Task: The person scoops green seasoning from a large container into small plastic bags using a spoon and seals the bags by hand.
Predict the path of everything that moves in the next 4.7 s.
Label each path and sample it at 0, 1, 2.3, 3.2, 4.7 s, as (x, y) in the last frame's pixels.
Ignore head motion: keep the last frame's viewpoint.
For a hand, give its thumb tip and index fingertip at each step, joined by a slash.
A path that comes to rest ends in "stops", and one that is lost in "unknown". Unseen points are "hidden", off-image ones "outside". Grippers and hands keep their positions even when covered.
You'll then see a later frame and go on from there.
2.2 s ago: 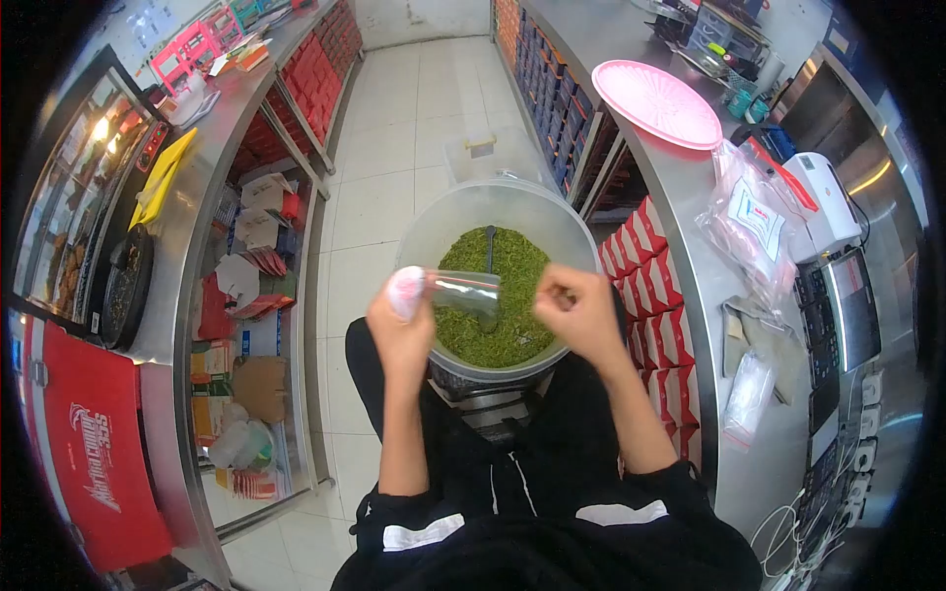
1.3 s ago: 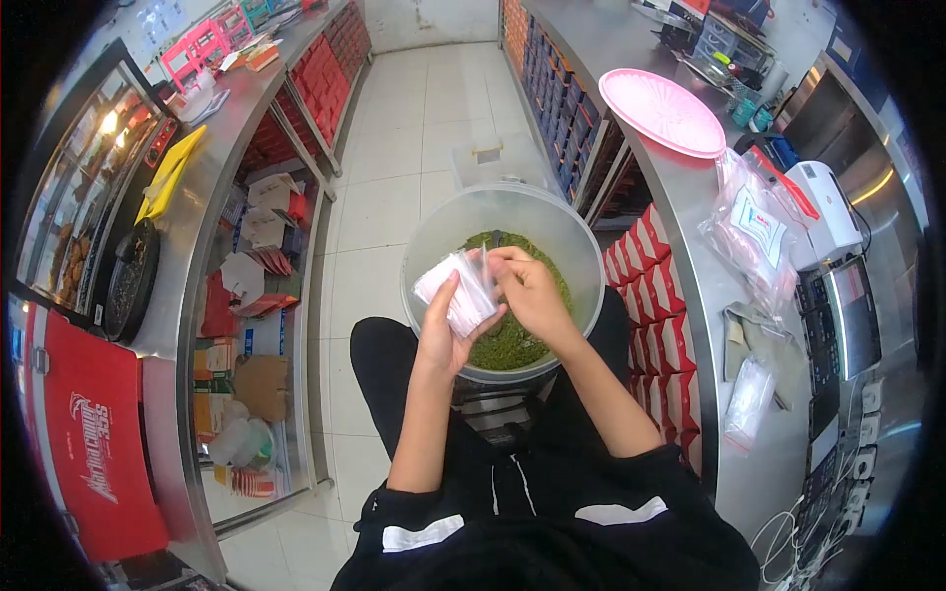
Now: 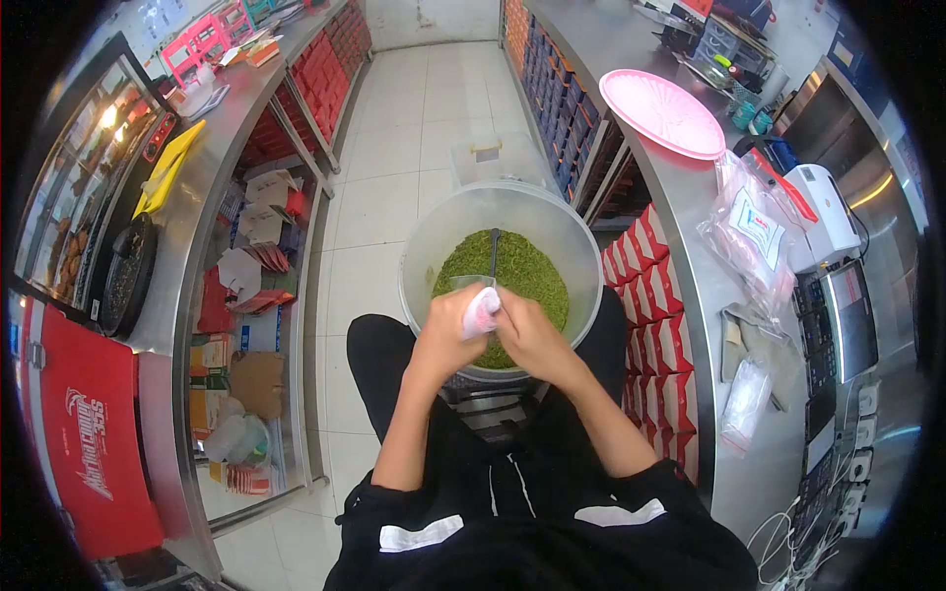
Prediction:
stack of small plastic bags: (480, 310) (441, 310) (317, 345) (457, 267) (438, 269)
black spoon: (494, 257) (494, 257) (512, 316) (537, 241) (485, 269)
small clear zip bag: (471, 285) (465, 302) (361, 325) (485, 260) (484, 276)
left hand: (487, 305)/(482, 305) (486, 329)/(463, 271) (355, 341)/(329, 287) (500, 275)/(473, 243) (470, 260)/(471, 266)
right hand: (490, 298)/(492, 311) (476, 288)/(490, 268) (472, 335)/(474, 335) (554, 260)/(541, 247) (498, 276)/(505, 278)

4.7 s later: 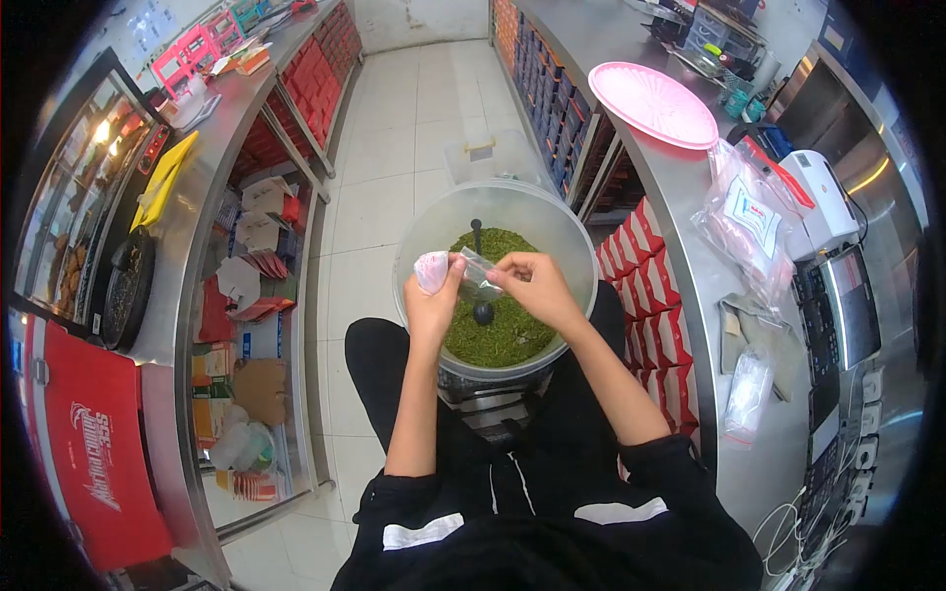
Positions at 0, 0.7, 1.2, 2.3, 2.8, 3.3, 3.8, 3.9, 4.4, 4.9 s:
stack of small plastic bags: (430, 270) (454, 280) (424, 267) (396, 273) (436, 285) (461, 286) (464, 298) (452, 284) (474, 298) (451, 293)
small clear zip bag: (476, 276) (487, 296) (472, 283) (458, 273) hidden hidden hidden hidden hidden hidden
small clear zip bag: hidden hidden hidden hidden hidden (492, 268) (504, 239) (510, 245) (505, 287) (488, 278)
left hand: (462, 261)/(463, 266) (480, 271)/(478, 273) (453, 259)/(450, 262) (430, 258)/(429, 258) (437, 269)/(446, 246) (466, 268)/(476, 255) (479, 311)/(478, 307) (477, 288)/(472, 292) (488, 292)/(481, 303) (462, 301)/(456, 290)
right hand: (490, 275)/(497, 277) (485, 278)/(494, 282) (503, 270)/(507, 264) (501, 290)/(511, 288) (491, 200)/(500, 195) (495, 263)/(490, 269) (536, 245)/(534, 246) (522, 260)/(524, 263) (486, 300)/(493, 308) (499, 296)/(510, 301)

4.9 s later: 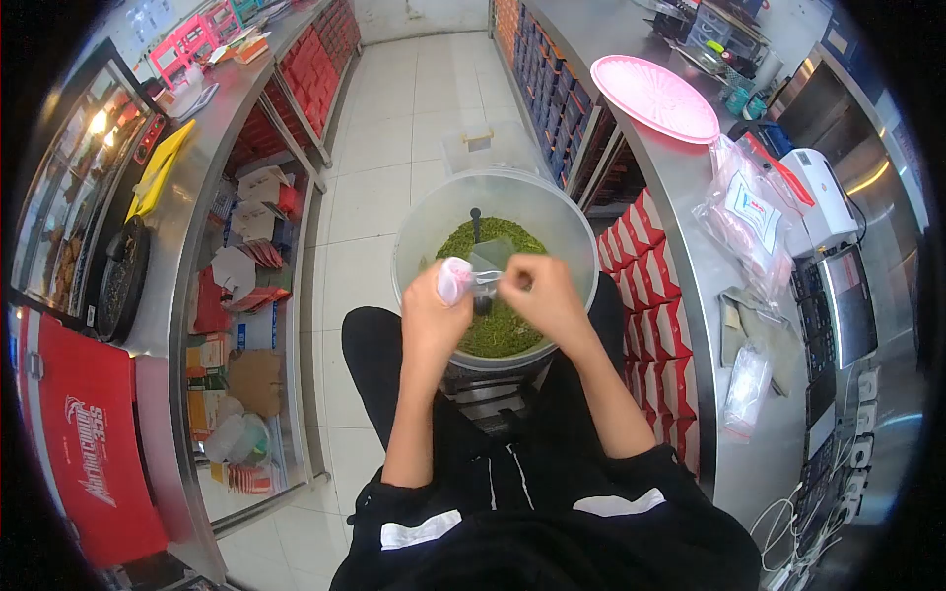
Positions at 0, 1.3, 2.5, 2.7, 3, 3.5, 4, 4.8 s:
stack of small plastic bags: (452, 281) (321, 315) (461, 242) (452, 242) (467, 254) (441, 253) (461, 263) (447, 273)
black spoon: (477, 251) (464, 284) (518, 222) (529, 213) (493, 299) stops
small clear zip bag: (489, 266) (375, 300) (486, 238) (478, 237) (492, 243) (492, 279) (502, 278) (517, 137)
left hand: (463, 289)/(457, 277) (372, 312)/(335, 270) (505, 250)/(469, 223) (496, 250)/(458, 224) (501, 262)/(464, 224) (473, 249)/(473, 249) (489, 261)/(489, 265) (459, 256)/(458, 244)
right hand: (501, 284)/(512, 290) (487, 277)/(490, 276) (554, 257)/(542, 229) (558, 252)/(545, 228) (506, 247)/(503, 233) (512, 254)/(513, 256) (502, 272)/(512, 269) (515, 140)/(523, 135)

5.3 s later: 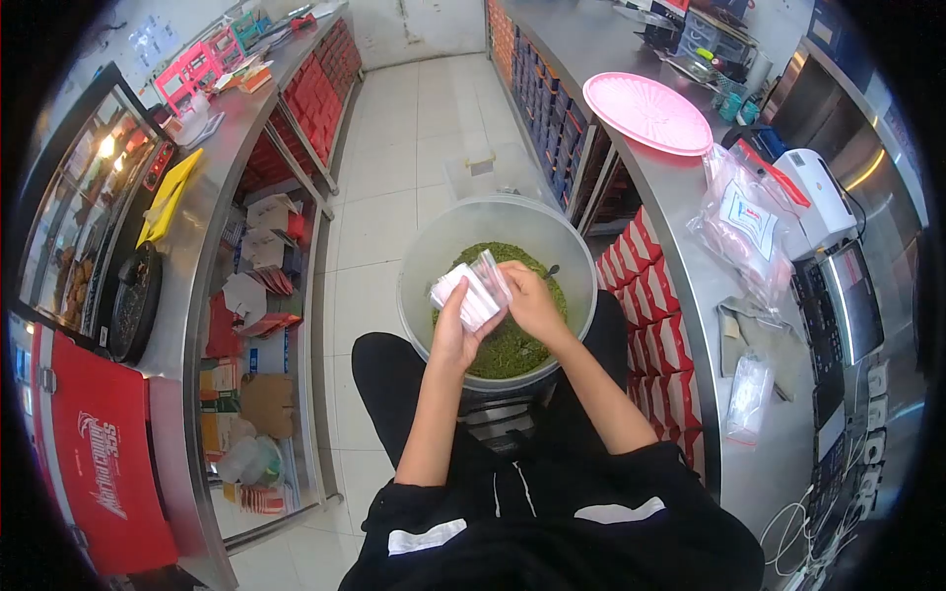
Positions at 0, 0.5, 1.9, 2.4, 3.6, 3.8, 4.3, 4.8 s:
stack of small plastic bags: (464, 297) (471, 297) (452, 297) (453, 300) (354, 326) (357, 328) (390, 300) (442, 283)
black spoon: (548, 273) (548, 273) (548, 273) (548, 273) (454, 292) (445, 338) (509, 285) (529, 262)
small clear zip bag: (492, 276) (502, 272) (492, 281) (485, 294) (399, 312) (400, 311) (418, 288) (468, 276)
left hand: (463, 279)/(478, 271) (485, 311)/(486, 306) (487, 301)/(477, 310) (471, 306)/(464, 298) (416, 326)/(371, 281) (415, 326)/(371, 283) (448, 300)/(402, 263) (490, 293)/(455, 261)
right hand: (489, 278)/(489, 277) (525, 276)/(522, 275) (516, 291)/(523, 290) (508, 299)/(520, 297) (476, 299)/(477, 298) (466, 347)/(468, 345) (536, 294)/(519, 293) (558, 284)/(543, 270)

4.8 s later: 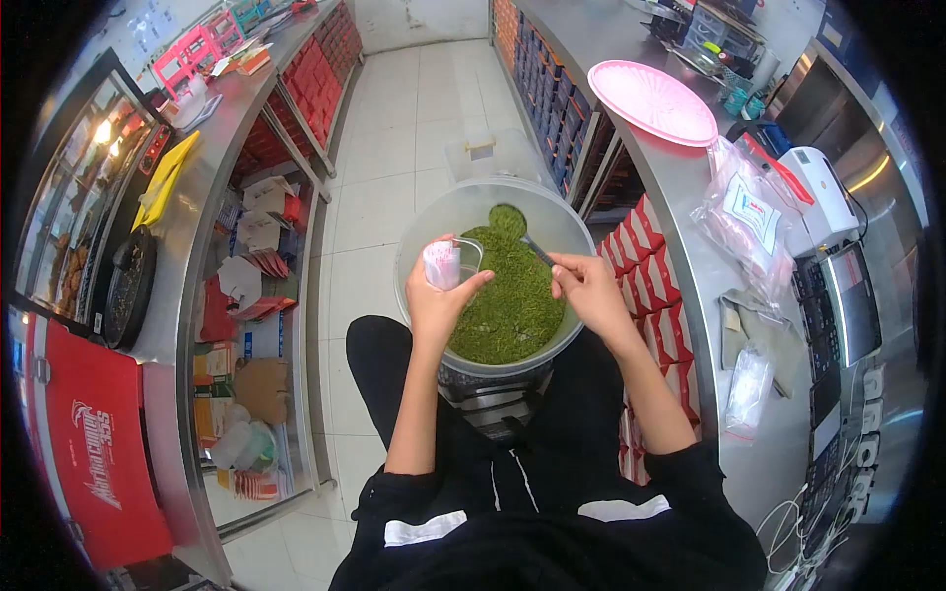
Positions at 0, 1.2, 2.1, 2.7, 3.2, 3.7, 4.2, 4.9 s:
stack of small plastic bags: (440, 264) (431, 265) (443, 268) (452, 280) (448, 272) (464, 274) (460, 288) (459, 288)
black spoon: (531, 245) (494, 312) (494, 312) (494, 312) (494, 312) (494, 312) (494, 312) hidden
small clear zip bag: (467, 259) (484, 290) (501, 276) hidden hidden hidden hidden hidden
small clear zip bag: hidden hidden hidden hidden (476, 270) (482, 259) (489, 277) (493, 286)
left hand: (490, 276)/(454, 243) (465, 260)/(465, 263) (474, 261)/(477, 259) (451, 259)/(475, 251) (468, 271)/(465, 257) (492, 278)/(485, 284) (487, 284)/(484, 291) (503, 306)/(492, 259)
right hand: (559, 268)/(544, 255) (507, 267)/(506, 272) (505, 270)/(506, 267) (476, 270)/(486, 269) (493, 277)/(494, 274) (492, 289)/(501, 293) (491, 280)/(490, 294) (505, 281)/(515, 260)

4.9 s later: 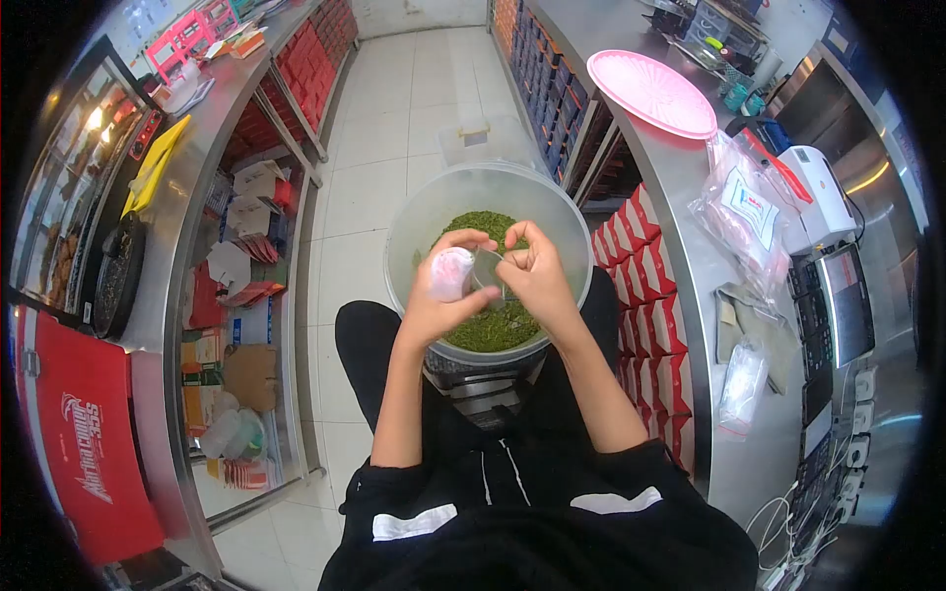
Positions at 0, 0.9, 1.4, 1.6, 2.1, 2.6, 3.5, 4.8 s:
stack of small plastic bags: (451, 273) (359, 279) (367, 269) (366, 263) (437, 241) (441, 245) (454, 262) (450, 266)
black spoon: hidden (494, 267) (473, 299) (499, 257) (519, 223) (458, 222) stops
small clear zip bag: (486, 272) (401, 267) (406, 260) (404, 253) (465, 237) (465, 241) (493, 290) hidden
left hand: (496, 292)/(485, 244) (419, 279)/(380, 236) (425, 268)/(387, 228) (426, 262)/(387, 223) (482, 253)/(453, 221) (483, 250)/(449, 223) (474, 265)/(473, 265) (454, 253)/(475, 247)
right hand: (499, 267)/(510, 245) (469, 296)/(471, 295) (504, 298)/(484, 299) (528, 267)/(507, 261) (543, 254)/(527, 233) (524, 252)/(517, 232) (506, 280)/(513, 279) (481, 255)/(481, 256)

